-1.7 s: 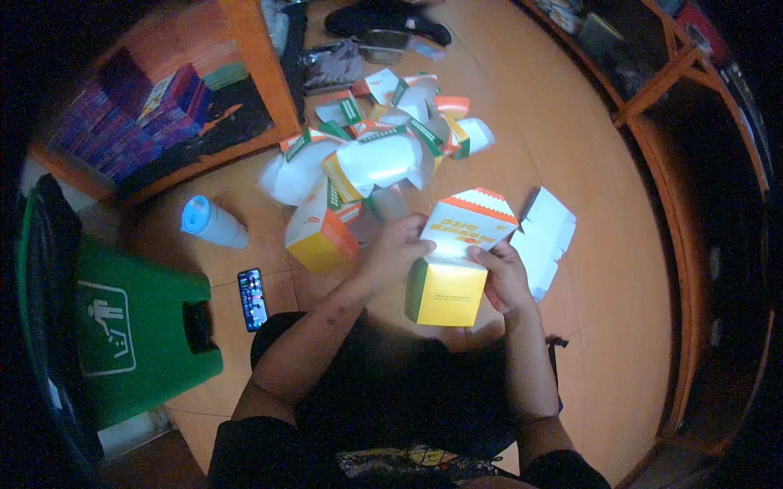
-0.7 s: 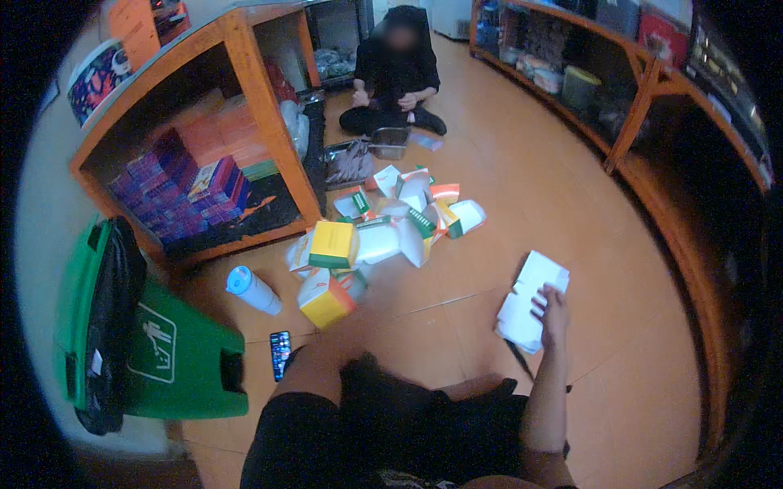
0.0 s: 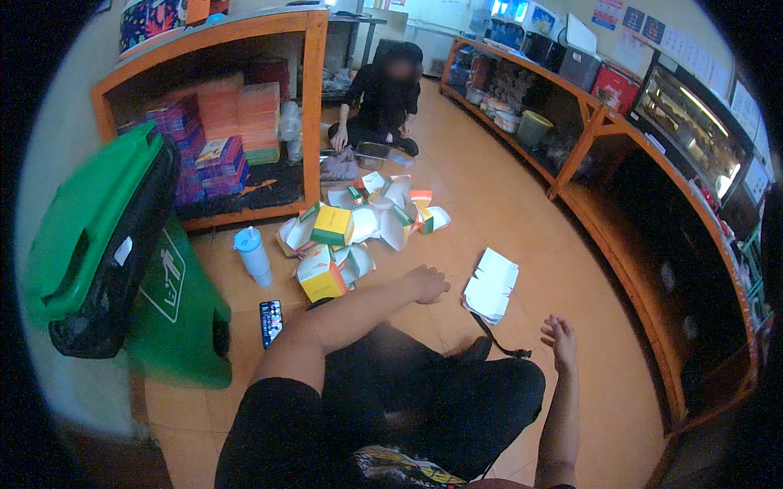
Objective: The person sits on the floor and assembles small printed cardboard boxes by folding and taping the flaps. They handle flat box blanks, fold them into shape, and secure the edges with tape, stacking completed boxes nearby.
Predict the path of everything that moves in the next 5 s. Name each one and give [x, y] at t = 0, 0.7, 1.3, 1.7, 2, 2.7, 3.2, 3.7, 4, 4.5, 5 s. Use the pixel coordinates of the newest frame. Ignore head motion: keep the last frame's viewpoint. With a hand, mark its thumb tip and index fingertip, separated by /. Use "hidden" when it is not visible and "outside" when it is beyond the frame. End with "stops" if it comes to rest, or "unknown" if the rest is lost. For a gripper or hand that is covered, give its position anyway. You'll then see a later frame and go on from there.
white box blank with orange and green print: hidden hidden hidden hidden hidden hidden hidden [477, 291] [480, 300] [486, 294] [479, 235]
stack of flat white box blanks: [491, 285] [491, 285] [485, 277] [484, 281] [481, 279] [498, 289] [476, 285] [474, 296] [477, 297] [483, 298] [490, 299]
left hand: [436, 301]/[443, 293] [420, 335]/[423, 331] [423, 333]/[426, 327] [426, 332]/[429, 327] [427, 329]/[429, 324] [453, 321]/[450, 321] [426, 322]/[424, 320] [447, 282]/[442, 269] [456, 312]/[450, 306] [465, 312]/[464, 307] [466, 284]/[464, 274]
right hand: [554, 320]/[549, 318] [485, 312]/[501, 314] [488, 305]/[497, 309] [490, 309]/[490, 315] [485, 307]/[485, 310] [477, 325]/[481, 328] [460, 316]/[461, 321] [465, 324]/[463, 331] [487, 317]/[487, 320] [500, 308]/[505, 309] [480, 268]/[476, 271]

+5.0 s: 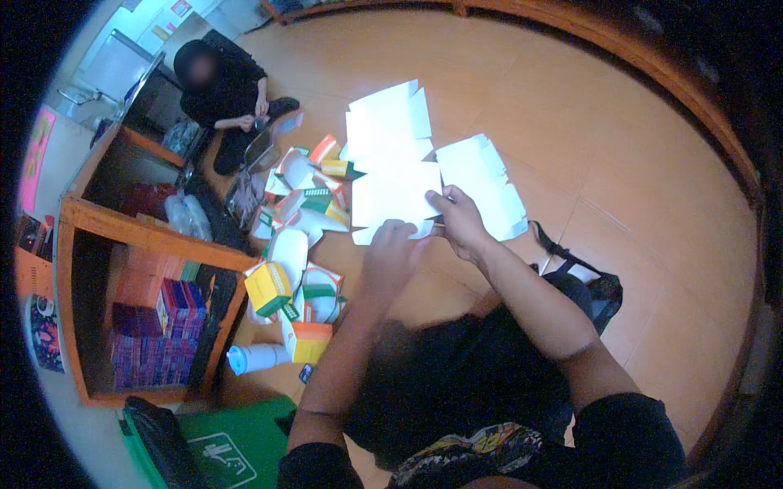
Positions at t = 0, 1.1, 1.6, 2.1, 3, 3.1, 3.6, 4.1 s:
white box blank with orange and green print: [391, 161] [311, 232] [309, 220] [305, 214] [301, 220] [303, 216] [346, 205] [399, 190]
left hand: [424, 240]/[413, 229] [394, 242]/[394, 240] [389, 245]/[386, 243] [383, 240]/[383, 235] [383, 244]/[381, 242] [385, 245]/[385, 242] [385, 250]/[380, 242] [405, 263]/[404, 251]
right hand: [430, 195]/[430, 199] [399, 234]/[399, 233] [396, 243]/[397, 242] [398, 233]/[397, 231] [396, 244]/[398, 242] [397, 244]/[398, 242] [399, 239]/[400, 236] [412, 210]/[420, 200]

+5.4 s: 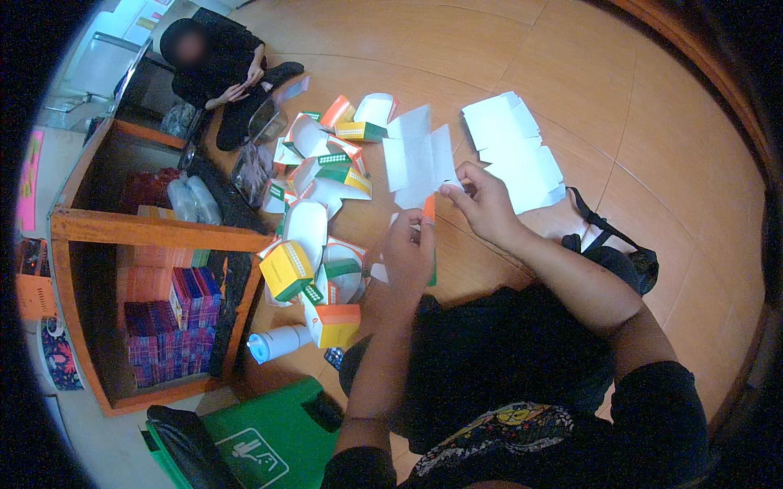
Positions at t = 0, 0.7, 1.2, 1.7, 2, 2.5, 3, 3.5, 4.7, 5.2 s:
white box blank with orange and green print: [416, 189] [396, 212] [417, 244] [419, 207] [442, 250] [447, 246] [438, 238] [439, 257] [442, 259] [434, 253]
left hand: [426, 222]/[422, 219] [422, 220]/[422, 214] [422, 219]/[412, 207] [444, 233]/[436, 220] [412, 216]/[406, 210] [418, 215]/[414, 213] [416, 220]/[412, 222] [414, 221]/[412, 222] [436, 234]/[428, 229] [426, 228]/[415, 221]
right hand: [446, 189]/[448, 182] [434, 210]/[433, 205] [432, 217]/[430, 216] [436, 214]/[439, 200] [444, 214]/[439, 208] [445, 199]/[447, 196] [447, 199]/[446, 196] [441, 203]/[435, 201] [441, 218]/[439, 213] [438, 223]/[432, 219]

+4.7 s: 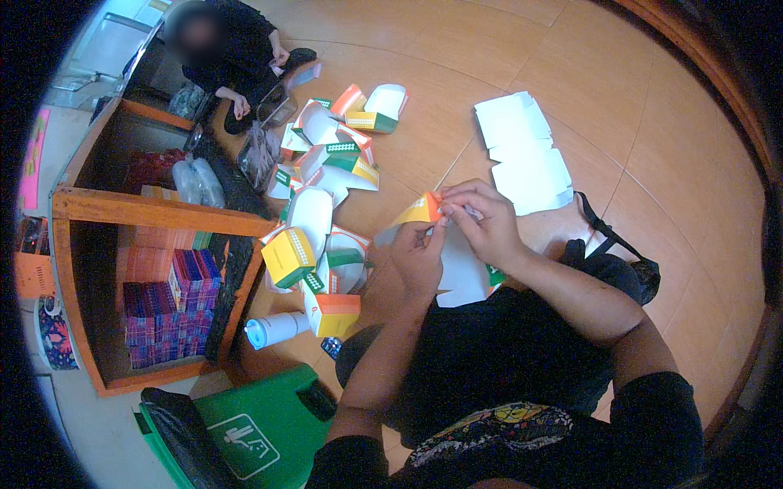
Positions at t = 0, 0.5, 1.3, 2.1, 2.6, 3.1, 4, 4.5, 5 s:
white box blank with orange and green print: [447, 251] [438, 245] [420, 241] [438, 155] [429, 160] [434, 152] [386, 202] [381, 198] [383, 211]
left hand: [442, 225]/[434, 220] [432, 218]/[421, 211] [418, 211]/[417, 204] [420, 218]/[424, 205] [458, 220]/[455, 214] [452, 213]/[450, 206] [441, 201]/[442, 200] stops
right hand: [448, 210]/[446, 204] [445, 214]/[439, 210] [443, 224]/[433, 212] [482, 170]/[479, 162] [469, 172]/[466, 173] [471, 169]/[466, 172] [451, 193]/[449, 186] [445, 198]/[447, 194] [449, 193]/[449, 192]

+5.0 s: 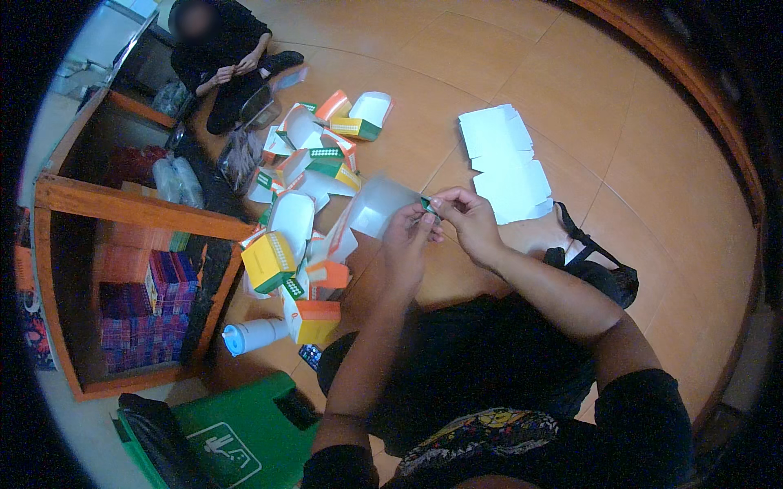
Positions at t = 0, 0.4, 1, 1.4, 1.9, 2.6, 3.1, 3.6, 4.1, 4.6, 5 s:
white box blank with orange and green print: [367, 220] [365, 227] [353, 228] [352, 226] [381, 228] [362, 231] [368, 238] [375, 249] [377, 258] [375, 252] [374, 251]
left hand: [429, 215]/[426, 208] [426, 216]/[422, 210] [421, 217]/[418, 212] [420, 218]/[414, 216] [424, 221]/[421, 216] [404, 216]/[409, 216] [406, 224]/[397, 209] [409, 236]/[399, 220] [402, 244]/[391, 228] [405, 239]/[395, 223] [410, 235]/[400, 219]
right hand: [434, 204]/[433, 204] [437, 211]/[430, 213] [431, 222]/[428, 220] [426, 221]/[426, 220] [432, 208]/[436, 205] [429, 221]/[428, 211] [431, 202]/[431, 200] [431, 206]/[431, 202] [430, 209]/[430, 207] stops

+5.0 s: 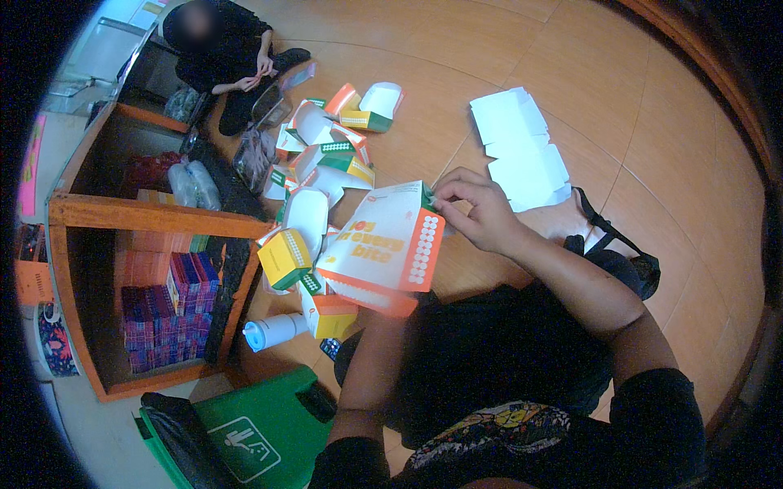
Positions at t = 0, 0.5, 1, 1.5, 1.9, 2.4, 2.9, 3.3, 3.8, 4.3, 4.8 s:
white box blank with orange and green print: [385, 244] [394, 248] [407, 215] [428, 200] [434, 235] [450, 236] [446, 243] [448, 248] [433, 250] [422, 201] [418, 197]
left hand: [422, 227]/[412, 211] [412, 235]/[401, 219] [457, 224]/[446, 204] [462, 246]/[452, 238] [387, 199]/[396, 197] [397, 203]/[404, 203] [427, 211]/[427, 206] [432, 213]/[430, 211] [437, 210]/[432, 206] [404, 205]/[408, 199] [371, 194]/[374, 172]
right hand: [440, 206]/[442, 202] [442, 205]/[440, 203] [444, 207]/[452, 197] [453, 183]/[455, 178] [445, 196]/[441, 190] [445, 194]/[445, 188] [443, 201]/[443, 199] [444, 204]/[444, 202] [444, 205]/[442, 206] [446, 200]/[444, 174] [439, 196]/[434, 184]

